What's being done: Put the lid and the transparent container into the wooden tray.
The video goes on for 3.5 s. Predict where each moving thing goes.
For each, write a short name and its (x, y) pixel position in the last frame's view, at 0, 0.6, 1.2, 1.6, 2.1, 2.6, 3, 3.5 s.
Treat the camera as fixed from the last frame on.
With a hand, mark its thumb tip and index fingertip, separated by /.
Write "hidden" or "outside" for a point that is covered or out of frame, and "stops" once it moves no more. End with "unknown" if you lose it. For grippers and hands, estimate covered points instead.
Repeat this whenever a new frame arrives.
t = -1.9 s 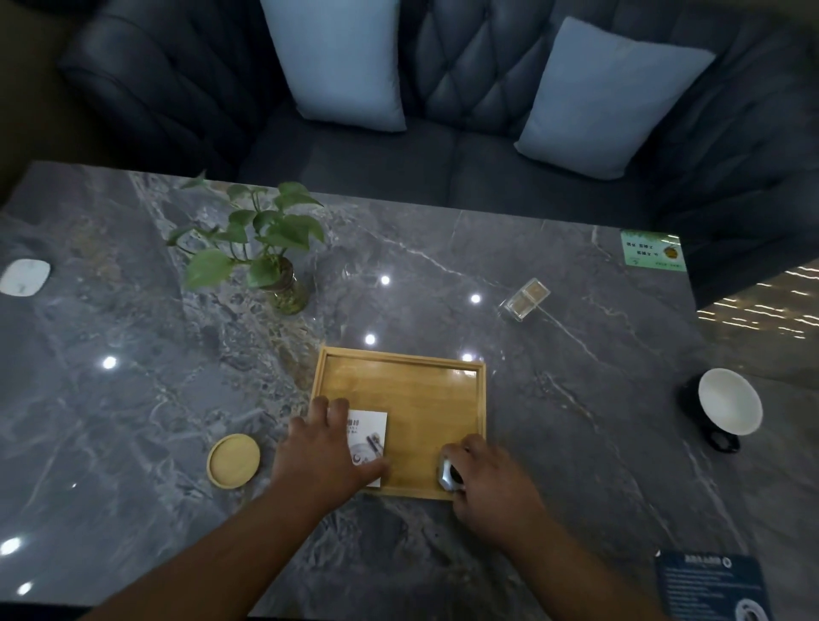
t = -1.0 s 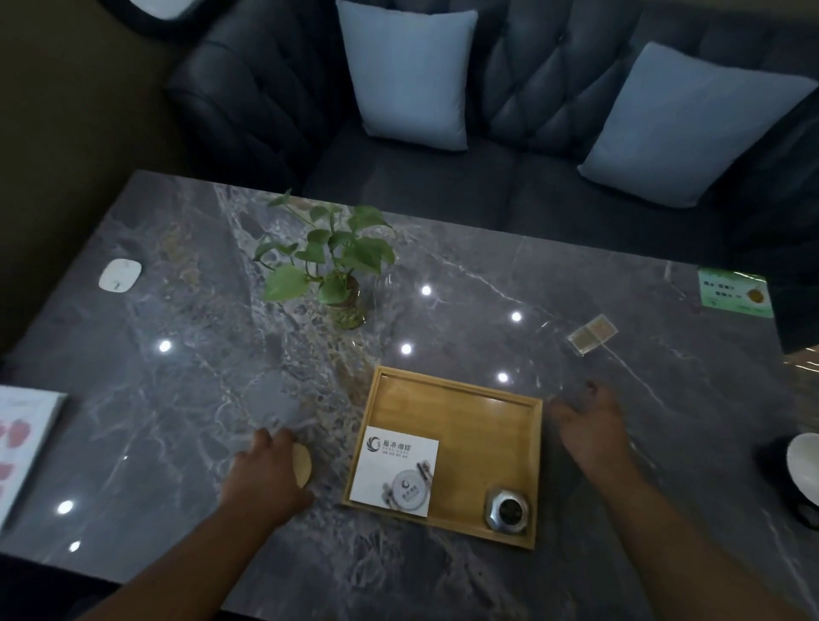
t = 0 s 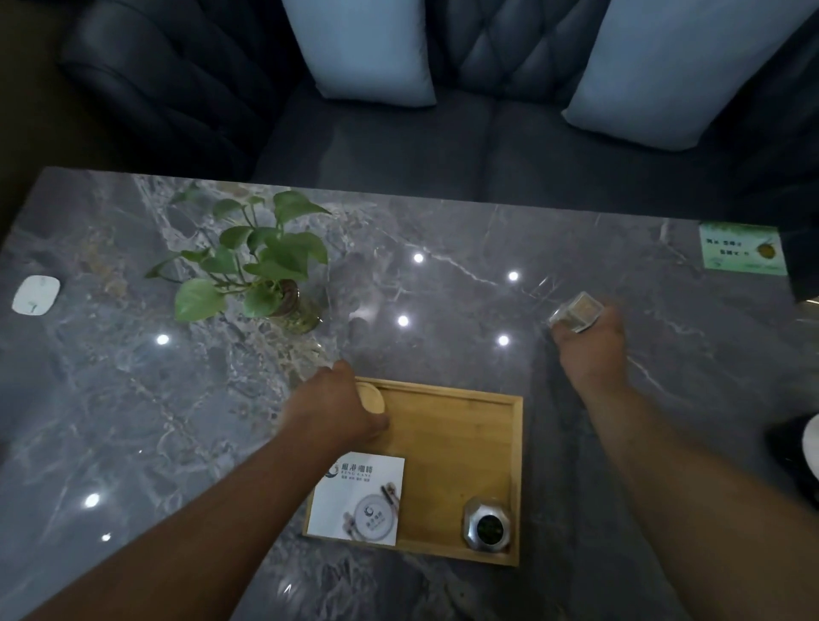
small transparent container: (576, 315) (564, 329) (534, 402) (503, 421) stops
left hand: (388, 419)/(346, 379) (393, 427)/(354, 378) (396, 424)/(343, 365) (393, 424)/(344, 374) (394, 426)/(342, 371) (346, 423)/(315, 392) (316, 425)/(291, 407) (310, 454)/(291, 413)
right hand: (558, 321)/(584, 311) (542, 333)/(573, 329) (509, 417)/(534, 393) (488, 437)/(504, 403) (491, 442)/(500, 402) (493, 443)/(505, 403) (479, 434)/(502, 388) (321, 368)/(341, 318)

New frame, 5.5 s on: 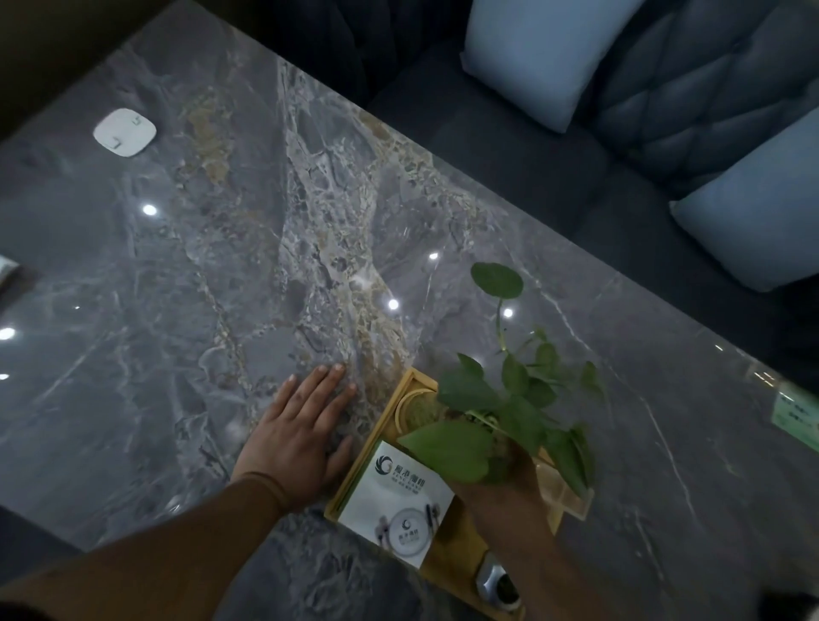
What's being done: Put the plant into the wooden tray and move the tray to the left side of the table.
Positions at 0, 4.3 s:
wooden tray: (450, 493) (309, 355)
white printed card: (397, 502) (236, 379)
faceted metal container: (499, 583) (371, 402)
small transparent container: (564, 488) (389, 290)
green plant in glass vase: (499, 416) (218, 246)
left hand: (349, 434)/(344, 385) (192, 316)/(172, 336)
right hand: (442, 480)/(467, 444) (403, 337)/(406, 352)

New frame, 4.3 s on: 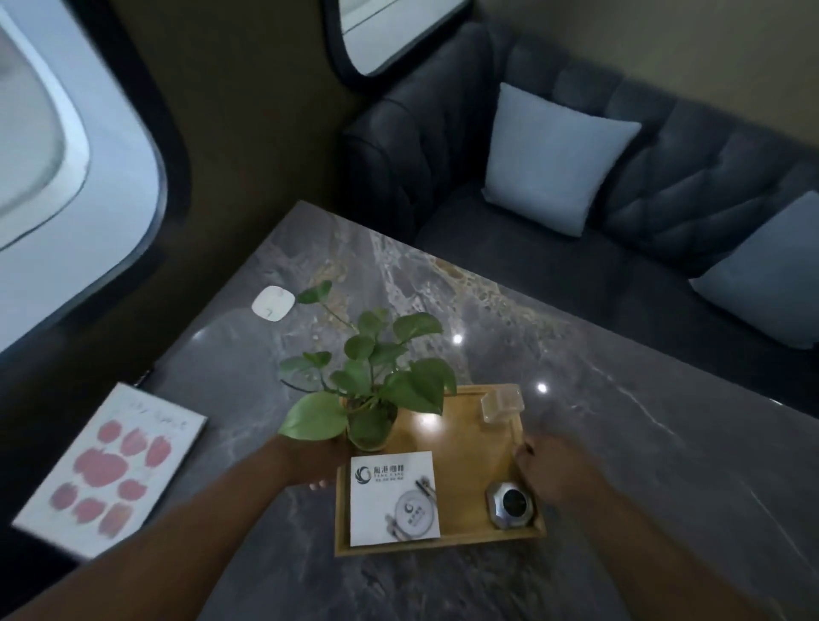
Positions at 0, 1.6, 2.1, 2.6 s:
wooden tray: (435, 466) (261, 328) (262, 329) (253, 327)
white printed card: (393, 497) (263, 364) (265, 363) (258, 360)
faceted metal container: (511, 505) (316, 288) (311, 287) (306, 288)
small transparent container: (502, 403) (258, 250) (254, 254) (248, 253)
green plant in glass vase: (367, 387) (170, 342) (179, 342) (170, 336)
right hand: (519, 442)/(520, 454) (286, 258)/(296, 267) (280, 258)/(289, 267) (291, 259)/(301, 263)

